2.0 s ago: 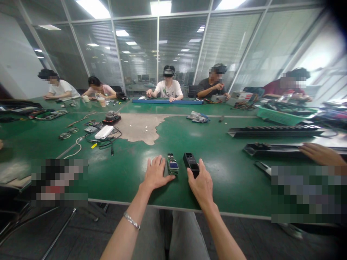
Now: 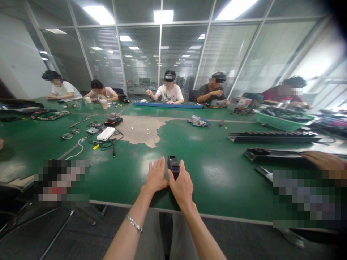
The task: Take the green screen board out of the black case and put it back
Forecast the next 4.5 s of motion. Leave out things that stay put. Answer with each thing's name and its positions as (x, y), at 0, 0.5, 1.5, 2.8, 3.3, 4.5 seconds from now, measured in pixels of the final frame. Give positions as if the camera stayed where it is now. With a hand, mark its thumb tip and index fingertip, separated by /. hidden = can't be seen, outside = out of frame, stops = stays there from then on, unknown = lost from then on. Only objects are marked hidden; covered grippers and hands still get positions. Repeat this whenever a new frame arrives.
black plastic case: (173, 167) (176, 162) (190, 169) (173, 163) (173, 167) (183, 158)
left hand: (169, 177)/(165, 159) (174, 180)/(165, 159) (178, 180)/(168, 162) (172, 181)/(165, 160) (170, 177)/(165, 159) (177, 181)/(168, 163)
right hand: (172, 171)/(182, 160) (175, 165)/(188, 155) (188, 173)/(199, 163) (172, 166)/(181, 156) (171, 171)/(181, 161) (182, 163)/(193, 153)

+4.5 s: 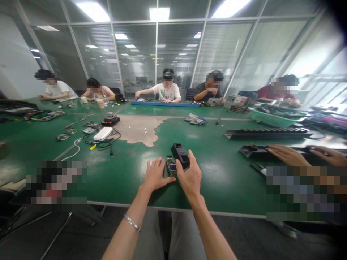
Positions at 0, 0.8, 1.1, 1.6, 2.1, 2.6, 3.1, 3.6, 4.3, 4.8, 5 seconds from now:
black plastic case: (181, 156) (186, 165) (186, 166) (185, 166) (181, 159) (170, 161) (171, 165) (171, 165) (188, 163) stops
left hand: (174, 179)/(166, 161) (175, 178)/(167, 162) (175, 178)/(167, 162) (174, 177)/(168, 163) (174, 179)/(166, 160) (169, 178)/(162, 157) (166, 176)/(162, 157) (167, 177)/(163, 157) (175, 178)/(164, 157) stops
right hand: (179, 161)/(190, 151) (184, 170)/(192, 161) (184, 170)/(195, 161) (183, 171)/(191, 162) (181, 163)/(188, 154) (168, 165)/(177, 154) (169, 171)/(178, 160) (170, 170)/(176, 160) (187, 168)/(196, 159) stops

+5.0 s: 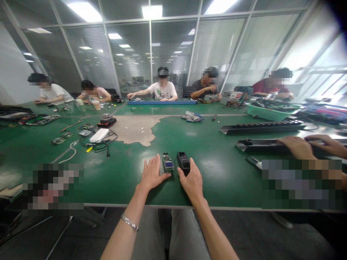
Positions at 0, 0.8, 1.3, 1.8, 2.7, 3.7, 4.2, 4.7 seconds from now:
black plastic case: (184, 163) (171, 158) (166, 162) (166, 164) (167, 163) (184, 162) (184, 163) (182, 159)
left hand: (171, 175)/(160, 156) (170, 178)/(157, 154) (167, 177)/(155, 153) (163, 175)/(156, 153) (164, 173)/(157, 153) (171, 177)/(159, 153) (171, 175)/(157, 152) (172, 179)/(156, 152)
right hand: (181, 168)/(192, 158) (169, 160)/(178, 151) (164, 166)/(172, 155) (163, 170)/(174, 157) (166, 168)/(174, 157) (183, 167)/(193, 157) (182, 167)/(194, 158) (182, 161)/(193, 152)

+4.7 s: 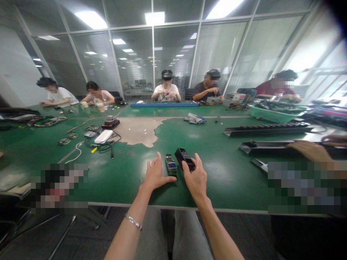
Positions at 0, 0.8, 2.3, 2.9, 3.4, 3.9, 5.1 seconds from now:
black plastic case: (185, 160) (170, 161) (184, 159) (186, 164) (184, 161) (171, 160) (171, 165)
left hand: (176, 180)/(159, 153) (169, 175)/(158, 153) (175, 178)/(164, 159) (175, 177)/(165, 161) (175, 177)/(166, 160) (171, 178)/(160, 154) (167, 175)/(159, 154)
right hand: (185, 162)/(196, 153) (169, 165)/(178, 154) (183, 161)/(194, 153) (184, 169)/(196, 159) (183, 164)/(194, 155) (170, 163)/(180, 152) (169, 170)/(179, 161)

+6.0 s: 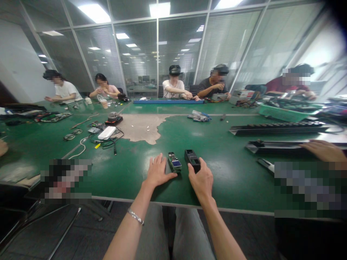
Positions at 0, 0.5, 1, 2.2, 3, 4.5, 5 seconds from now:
black plastic case: (192, 161) (193, 163) (194, 163) (175, 160) (175, 163) (192, 163) (192, 162)
left hand: (178, 175)/(167, 159) (177, 174)/(167, 159) (177, 175)/(169, 159) (173, 174)/(165, 154) (170, 174)/(164, 154) (178, 175)/(167, 159) (177, 174)/(169, 159)
right hand: (191, 164)/(200, 158) (191, 167)/(203, 160) (192, 167)/(204, 160) (174, 164)/(185, 153) (172, 167)/(186, 154) (189, 167)/(205, 158) (190, 164)/(205, 155)

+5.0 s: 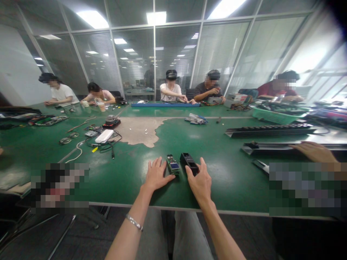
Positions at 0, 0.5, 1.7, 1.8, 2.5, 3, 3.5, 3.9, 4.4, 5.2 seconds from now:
black plastic case: (190, 164) (174, 160) (173, 165) (173, 165) (186, 157) (189, 164) (188, 164) (187, 160) (176, 160) (173, 165)
left hand: (175, 176)/(167, 162) (174, 177)/(163, 157) (168, 176)/(162, 156) (168, 176)/(162, 156) (176, 179)/(164, 157) (176, 178)/(163, 157) (175, 177)/(163, 156) (175, 177)/(163, 156) (173, 177)/(165, 161) (169, 175)/(164, 159)
right hand: (188, 166)/(202, 158) (174, 162)/(186, 151) (170, 169)/(184, 157) (170, 169)/(184, 157) (185, 160)/(199, 150) (189, 167)/(201, 158) (186, 168)/(199, 159) (186, 163)/(200, 154) (174, 163)/(187, 152) (172, 170)/(184, 159)

